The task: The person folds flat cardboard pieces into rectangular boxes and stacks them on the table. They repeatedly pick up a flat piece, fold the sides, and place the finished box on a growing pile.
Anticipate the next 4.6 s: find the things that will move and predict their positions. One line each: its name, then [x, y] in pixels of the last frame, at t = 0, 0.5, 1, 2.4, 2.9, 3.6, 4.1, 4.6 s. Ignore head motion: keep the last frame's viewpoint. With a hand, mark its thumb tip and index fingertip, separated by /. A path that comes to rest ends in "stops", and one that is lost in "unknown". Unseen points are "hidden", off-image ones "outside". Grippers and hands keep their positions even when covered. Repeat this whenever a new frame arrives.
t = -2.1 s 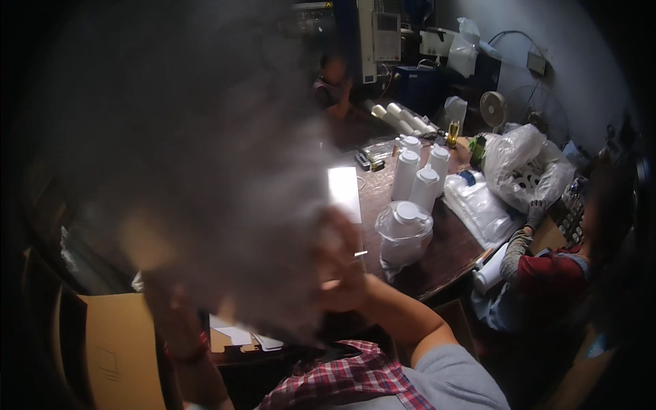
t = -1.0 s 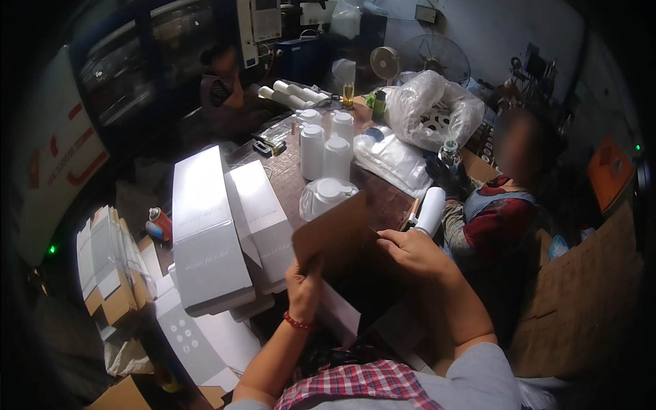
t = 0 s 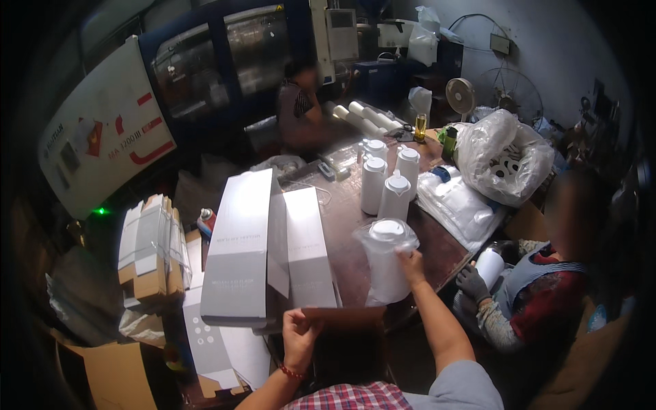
grey cardboard flask box: [348, 346] [349, 344] [326, 302] [352, 329] [362, 341] [354, 339] stops
white flask in plastic bag: [388, 258] [498, 254] [345, 352] [352, 345] hidden hidden hidden hidden
left hand: [321, 321]/[304, 316] [314, 327]/[326, 312] [316, 326]/[325, 311] [317, 336]/[313, 305] [336, 345]/[329, 331] [351, 375]/[348, 345] [347, 367]/[353, 346] [348, 368]/[355, 348]
right hand: [396, 251]/[399, 252] [573, 221]/[555, 225] [420, 292]/[403, 297] [411, 328]/[417, 305] [398, 363]/[382, 345] [377, 370]/[368, 341] [378, 360]/[368, 337] [382, 359]/[371, 338]

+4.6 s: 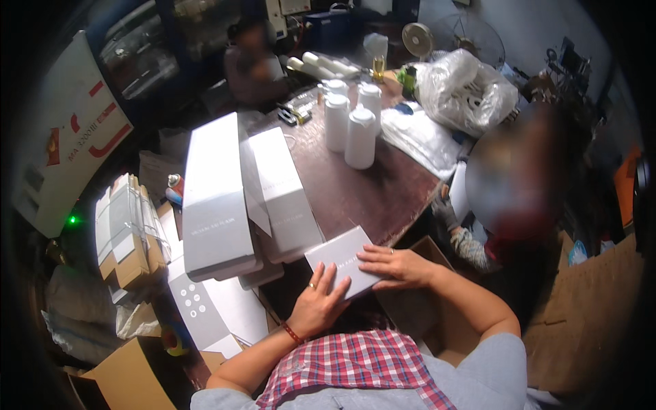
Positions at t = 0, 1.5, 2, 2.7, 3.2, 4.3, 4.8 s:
grey cardboard flask box: [343, 266] [342, 266] [339, 263] [342, 267] [343, 267] [366, 235] [365, 236]
left hand: [346, 303]/[348, 280] [346, 308]/[352, 284] [353, 311]/[350, 282] [325, 295]/[311, 274] [320, 283]/[311, 272] [356, 274]/[343, 258] [361, 282]/[351, 267]
right hand: [377, 287]/[362, 266] [369, 295]/[352, 276] [364, 297]/[355, 266] [372, 279]/[379, 262] [373, 276]/[377, 264] [388, 242]/[401, 229] [391, 240]/[398, 232]

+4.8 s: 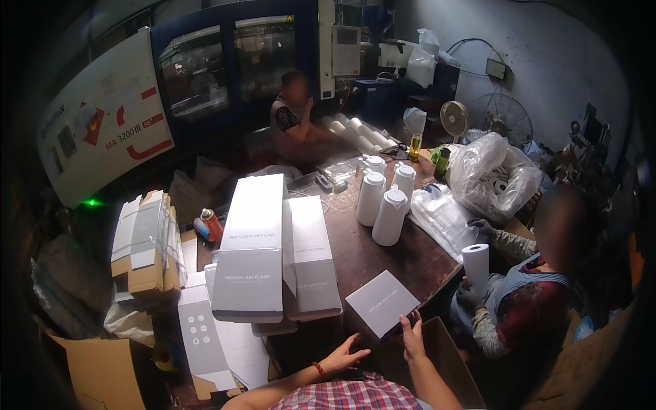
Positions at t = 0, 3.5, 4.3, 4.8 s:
left hand: [368, 350]/[360, 335] [419, 377]/[413, 374] [412, 365]/[404, 364] [384, 351]/[380, 352]

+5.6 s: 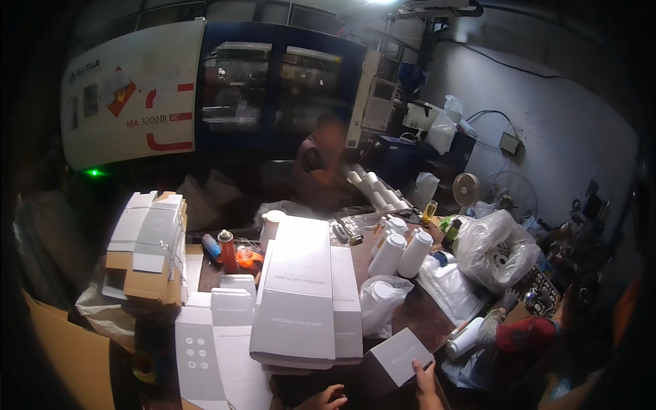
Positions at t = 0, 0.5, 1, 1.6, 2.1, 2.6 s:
grey cardboard flask box: [396, 362] [395, 365] [396, 370] [400, 376] [393, 378] [411, 378]
left hand: [345, 399]/[345, 387] [370, 382]/[347, 366] [378, 382]/[369, 371] [391, 384]/[374, 370] [384, 393]/[372, 372] [397, 408]/[393, 372]
right hand: [413, 362]/[427, 353] [414, 364]/[421, 356] [419, 370]/[411, 369] [423, 378]/[409, 376] [416, 381]/[405, 380] [430, 389]/[417, 393]

